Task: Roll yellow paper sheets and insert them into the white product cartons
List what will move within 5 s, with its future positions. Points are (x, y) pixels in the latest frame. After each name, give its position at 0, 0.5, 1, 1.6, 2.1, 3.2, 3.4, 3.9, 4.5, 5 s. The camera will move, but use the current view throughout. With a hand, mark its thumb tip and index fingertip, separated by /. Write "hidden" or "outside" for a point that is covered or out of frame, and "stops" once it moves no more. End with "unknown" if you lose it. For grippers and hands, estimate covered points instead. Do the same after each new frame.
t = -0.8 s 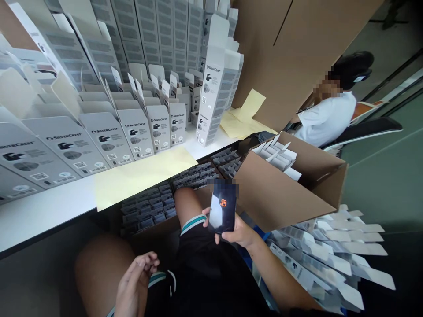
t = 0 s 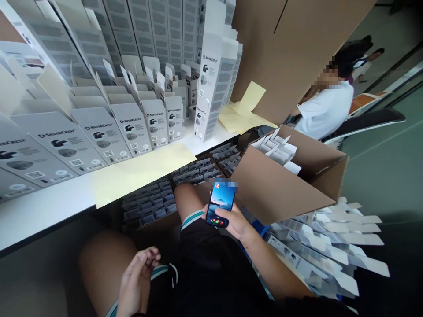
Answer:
black smartphone: (221, 204) (221, 204) (220, 204) (220, 204) (219, 204) (217, 205) (215, 205) (213, 206) (206, 210) (209, 208)
left hand: (147, 252)/(151, 255) (147, 250)/(152, 253) (148, 251)/(151, 254) (148, 250)/(151, 254) (148, 251)/(151, 254) (149, 252)/(151, 255) (149, 252)/(152, 255) (152, 250)/(154, 254) (187, 253)/(192, 258) (196, 241)/(199, 244)
right hand: (217, 210)/(210, 203) (221, 203)/(212, 203) (223, 202)/(210, 201) (224, 198)/(210, 201) (223, 198)/(208, 200) (221, 196)/(207, 200) (222, 196)/(206, 203) (220, 198)/(204, 205) (207, 208)/(198, 210) (210, 204)/(203, 203)

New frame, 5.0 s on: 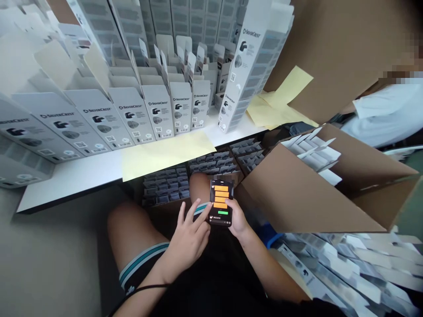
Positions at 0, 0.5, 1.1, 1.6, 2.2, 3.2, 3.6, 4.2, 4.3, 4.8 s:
black smartphone: (221, 202) (225, 200) (225, 200) (223, 201) (222, 202) (222, 202) (223, 202) (234, 205) (237, 206) (240, 206)
left hand: (204, 230)/(206, 233) (220, 234)/(223, 236) (187, 223)/(192, 225) (176, 224)/(181, 227) (208, 229)/(211, 233) (194, 225)/(199, 228) (189, 226)/(194, 230) (187, 227)/(191, 231) stops
right hand: (223, 198)/(216, 195) (227, 197)/(219, 196) (228, 200)/(217, 200) (229, 198)/(216, 201) (226, 198)/(216, 199) (227, 207)/(216, 204) (234, 195)/(216, 201) (244, 199)/(226, 205) (247, 199)/(229, 207) (248, 198)/(235, 209)

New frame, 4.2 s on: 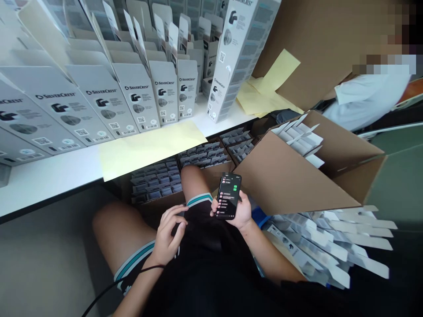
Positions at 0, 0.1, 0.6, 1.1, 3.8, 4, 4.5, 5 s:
left hand: (182, 222)/(186, 226) (182, 222)/(186, 226) (182, 222)/(185, 225) (185, 222)/(188, 227) (200, 205)/(201, 207) (201, 202)/(201, 206) (204, 98)/(207, 82) (199, 73)/(194, 62)
right hand: (238, 188)/(220, 196) (240, 188)/(223, 197) (242, 187)/(229, 199) (243, 187)/(231, 197) (205, 205)/(205, 209) (208, 201)/(209, 208) (226, 193)/(227, 197) (227, 196)/(230, 199)

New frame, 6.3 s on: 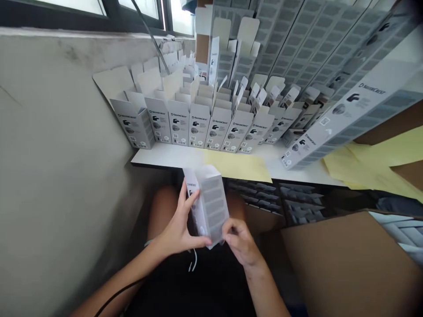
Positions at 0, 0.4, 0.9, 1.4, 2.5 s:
white product carton: (209, 204) (201, 196) (188, 188) (186, 188) (184, 190)
round clear sticker: (223, 240) (216, 236) (212, 226) (198, 224) (197, 225)
left hand: (211, 243)/(197, 189) (204, 234)/(202, 208) (197, 227)/(186, 199) (198, 231)/(183, 198) (196, 232)/(184, 199)
right hand: (224, 238)/(225, 242) (220, 230)/(221, 237) (223, 220)/(215, 222) (208, 219)/(202, 224) (206, 224)/(198, 223)

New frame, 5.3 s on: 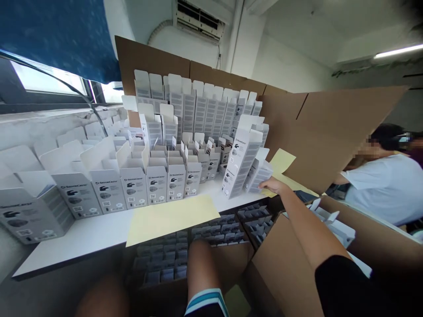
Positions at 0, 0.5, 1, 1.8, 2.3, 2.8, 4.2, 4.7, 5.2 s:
white product carton: (258, 174) (250, 179) stops
yellow paper sheet: (172, 217) (172, 217) (172, 217) (162, 276) (168, 294) (173, 314) (182, 303) outside outside
right hand: (258, 186)/(255, 178) (245, 178)/(245, 178) (228, 213)/(227, 198) (205, 267)/(198, 267) (174, 284)/(170, 271) (197, 255)/(196, 252) (180, 309)/(178, 292) outside/(169, 311) outside

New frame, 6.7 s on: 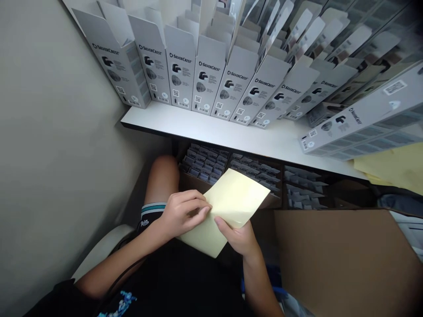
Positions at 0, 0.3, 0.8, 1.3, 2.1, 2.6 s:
yellow paper sheet: (221, 212) (220, 214) (249, 167) (231, 149) (233, 139) (233, 139)
left hand: (208, 209)/(212, 209) (208, 210)/(212, 211) (187, 183)/(187, 188) (198, 191)/(198, 200) (205, 164)/(205, 171) unknown
right hand: (215, 219)/(213, 202) (215, 218)/(212, 202) (286, 160)/(286, 155) (275, 148)/(255, 153) (302, 158)/(305, 157) (294, 87)/(304, 72)

